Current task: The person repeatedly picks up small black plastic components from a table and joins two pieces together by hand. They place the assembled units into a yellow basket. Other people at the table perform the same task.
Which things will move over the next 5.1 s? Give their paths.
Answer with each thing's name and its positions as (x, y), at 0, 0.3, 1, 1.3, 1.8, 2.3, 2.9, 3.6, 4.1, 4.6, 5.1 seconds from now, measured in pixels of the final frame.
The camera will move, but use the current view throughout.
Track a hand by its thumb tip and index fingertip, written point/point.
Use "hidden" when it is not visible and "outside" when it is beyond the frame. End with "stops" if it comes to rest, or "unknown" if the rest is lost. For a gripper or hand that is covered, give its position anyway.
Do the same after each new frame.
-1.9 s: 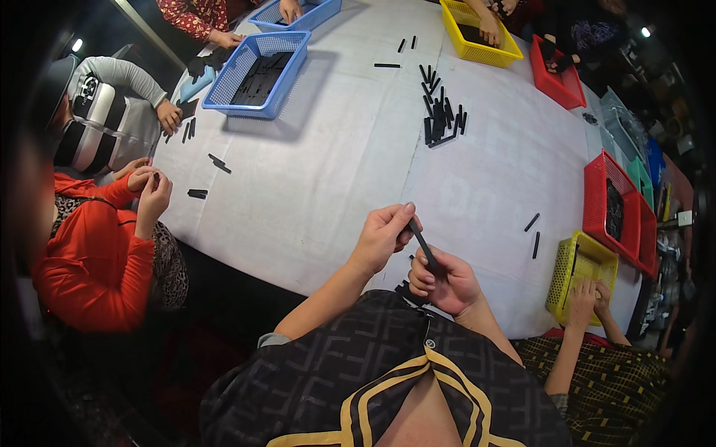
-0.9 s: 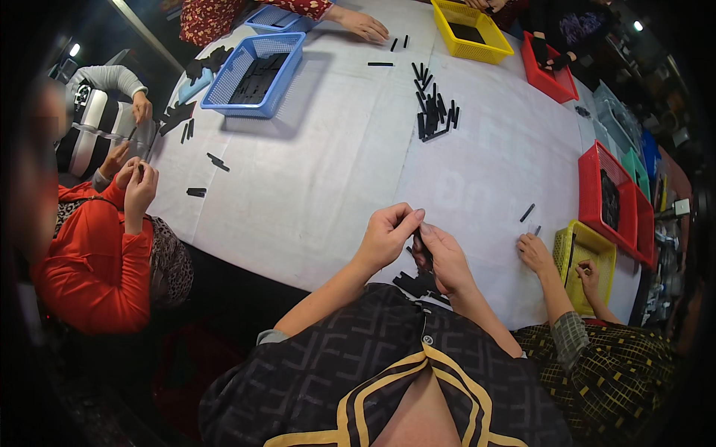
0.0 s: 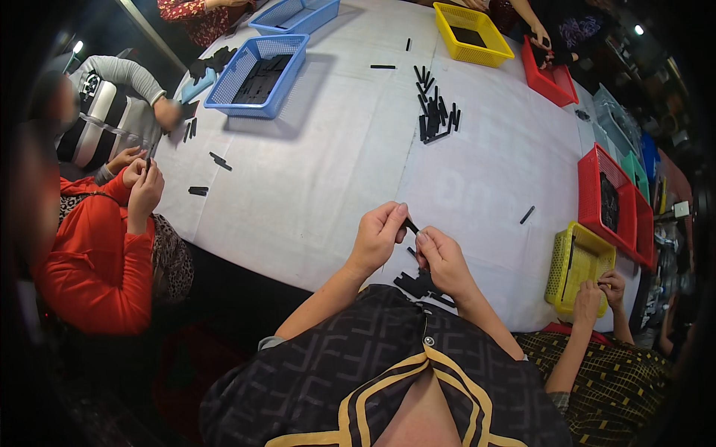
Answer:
black plastic strip: (414, 229) (421, 230) (412, 226) (421, 224) (531, 206) (528, 210) (528, 210) (528, 210) hidden hidden hidden
large bunch of black plastic strips: (436, 118) (436, 118) (436, 118) (436, 118) (436, 118) (406, 112) (310, 177) stops
black plastic strip: hidden hidden hidden hidden hidden hidden (422, 154) (407, 204) (421, 235) (414, 240) (406, 231)
left hand: (397, 203)/(400, 221) (395, 201)/(398, 225) (402, 207)/(400, 225) (405, 203)/(402, 221) (381, 208)/(374, 216) (381, 212)/(374, 218) (383, 209)/(376, 215) (394, 177)/(403, 196) (406, 195)/(416, 221) (399, 203)/(395, 225) (391, 200)/(393, 217)
right hand: (421, 235)/(421, 252) (428, 243)/(434, 251) (419, 227)/(418, 247) (428, 228)/(430, 245) (510, 202)/(526, 201) (399, 127)/(415, 111) (424, 156)/(433, 152) (410, 192)/(404, 205) (425, 221)/(415, 238) (425, 240)/(416, 264) (428, 243)/(408, 255)

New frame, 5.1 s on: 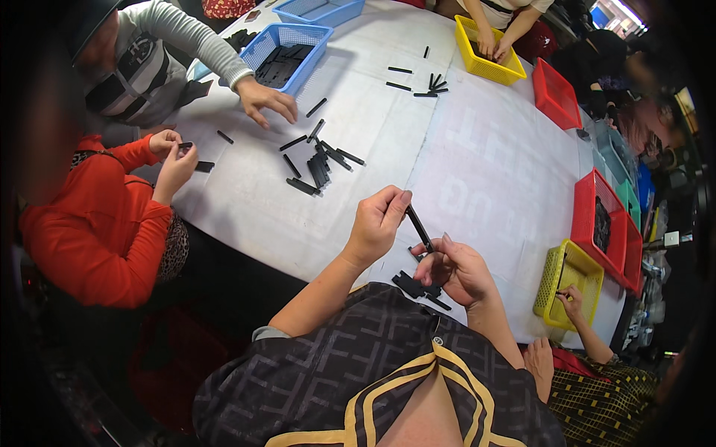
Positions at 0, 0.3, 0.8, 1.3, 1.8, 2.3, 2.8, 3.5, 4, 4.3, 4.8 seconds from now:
black plastic strip: (418, 227) (423, 228) (424, 235) (426, 237) (452, 229) (512, 227) (419, 207) (431, 219) (432, 230) stops
few black plastic strips: hidden hidden (342, 154) (342, 154) (342, 154) (341, 156) (329, 164) stops
left hand: (408, 195)/(406, 213) (419, 209)/(417, 225) (419, 208)/(418, 232) (423, 214)/(413, 234) (372, 182)/(369, 181) (355, 163)/(355, 160) (419, 197)/(416, 197) (426, 184)/(425, 209) (431, 197)/(430, 216) (434, 203)/(433, 214) (425, 191)/(431, 212)
right hand: (439, 241)/(418, 250) (430, 247)/(418, 255) (429, 251)/(421, 257) (428, 251)/(425, 256) (448, 242)/(447, 251) (509, 226)/(504, 231) (418, 221)/(419, 217) (436, 232)/(431, 252) (433, 237)/(428, 250) (441, 233)/(429, 244) (440, 234)/(431, 247)

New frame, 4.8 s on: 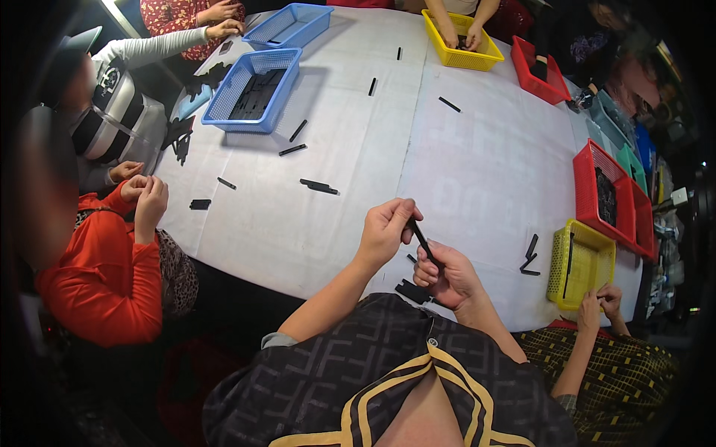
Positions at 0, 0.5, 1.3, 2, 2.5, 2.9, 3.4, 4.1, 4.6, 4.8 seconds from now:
black plastic strip: (450, 104) (450, 104) (450, 104) (458, 80) (453, 46) (453, 46) (453, 46) (486, 126) (522, 257) (525, 293)
black plastic strip: (373, 86) (373, 86) (373, 86) (433, 81) (386, 61) (404, 103) (389, 131) (361, 186) stops
black plastic strip: (398, 54) (398, 54) (398, 54) (398, 54) (399, 52) hidden hidden (392, 143) (366, 150) (330, 167)
left hand: (409, 199)/(420, 219) (415, 206)/(420, 225) (381, 203)/(377, 200) (450, 114)/(444, 96) (414, 66)/(403, 57) (406, 107)/(405, 102) (419, 86)/(407, 82) (448, 156)/(444, 164) (372, 174)/(369, 155) (352, 200)/(347, 175)
right hand: (431, 240)/(424, 255) (427, 241)/(420, 257) (491, 222)/(504, 218) (452, 208)/(470, 194) (450, 211)/(468, 197) (452, 204)/(469, 190) (451, 203)/(468, 191) (460, 199)/(469, 188) (496, 251)/(492, 251) (494, 282)/(495, 283)

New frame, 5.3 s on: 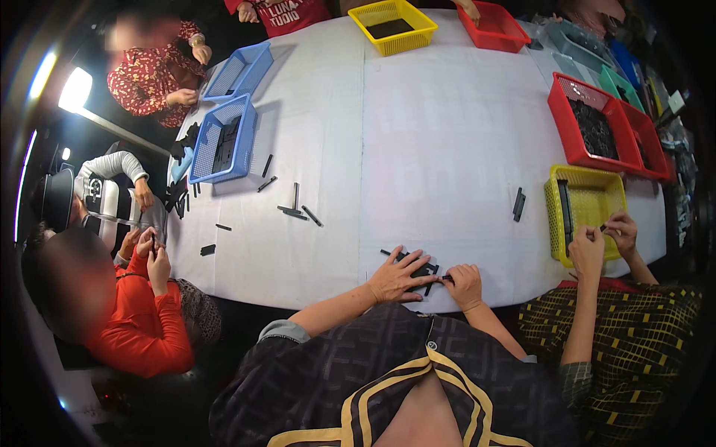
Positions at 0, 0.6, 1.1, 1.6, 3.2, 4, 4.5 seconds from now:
small bunch of black plastic strips: (416, 268) (380, 161) (323, 46) stops
black plastic strip: (446, 278) (462, 171) (453, 153) (455, 159) (361, 252) (278, 270) (263, 250)
left hand: (420, 298)/(436, 277) (396, 170)/(397, 153) (394, 92)/(395, 80) (350, 63)/(345, 57) (361, 148)/(354, 133) (343, 238)/(344, 252) (323, 215)/(330, 235)
right hand: (442, 281)/(450, 276) (468, 193)/(474, 194) (469, 201)/(476, 202) (469, 199)/(475, 200) (395, 227)/(390, 236) (353, 257)/(355, 274) (347, 245)/(349, 265)

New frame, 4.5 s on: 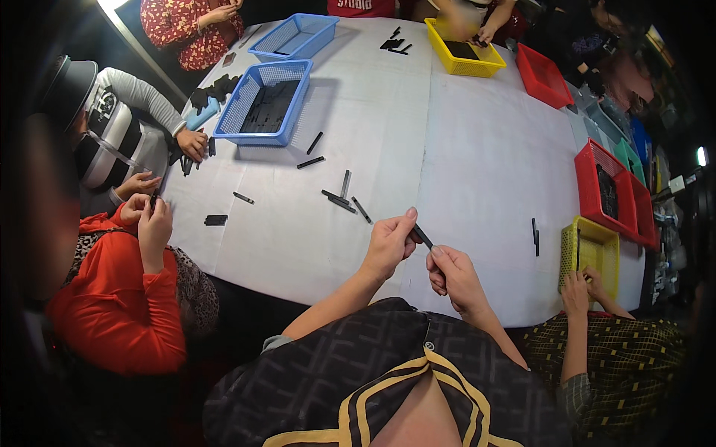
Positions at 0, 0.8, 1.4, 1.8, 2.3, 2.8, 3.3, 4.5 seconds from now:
black plastic strip: (423, 237) (420, 252) (423, 244) (420, 249) (396, 233) (410, 247) (414, 260) (421, 248)
left hand: (412, 212)/(413, 234) (414, 231)/(412, 240) (389, 212)/(404, 218) (411, 230)/(414, 237) (379, 211)/(382, 218) (408, 225)/(400, 232) (428, 200)/(414, 179) (412, 219)/(407, 232)
right hand: (436, 248)/(431, 269) (431, 255)/(422, 272) (433, 258)/(431, 272) (430, 254)/(424, 267) (438, 252)/(434, 271) (418, 247)/(411, 266) (415, 247)/(412, 263) (430, 243)/(427, 265)

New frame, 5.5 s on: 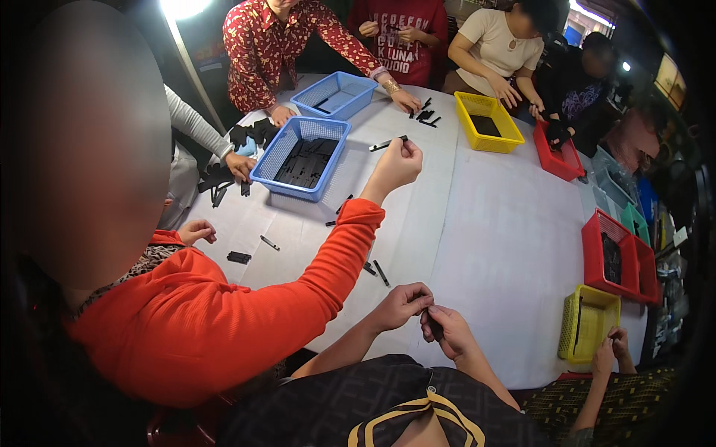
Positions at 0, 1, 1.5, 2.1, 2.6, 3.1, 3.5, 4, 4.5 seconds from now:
black plastic strip: (431, 321) (431, 304) (430, 297) (434, 301) (432, 302) (429, 309) (429, 309) (425, 314) (449, 307)
left hand: (429, 293)/(429, 298) (429, 291)/(429, 281) (434, 284)/(437, 285) (436, 286)/(440, 289) (437, 285)/(439, 291) (430, 292)/(429, 290) (431, 285)/(430, 295) (434, 294)/(432, 300) (441, 221)/(428, 200)
right hand: (431, 306)/(425, 320) (442, 309)/(435, 322) (441, 309)/(436, 322) (439, 307)/(431, 316) (438, 307)/(432, 315) (437, 309)/(429, 318) (437, 310)/(430, 319) (432, 309)/(422, 318) (455, 303)/(446, 313)

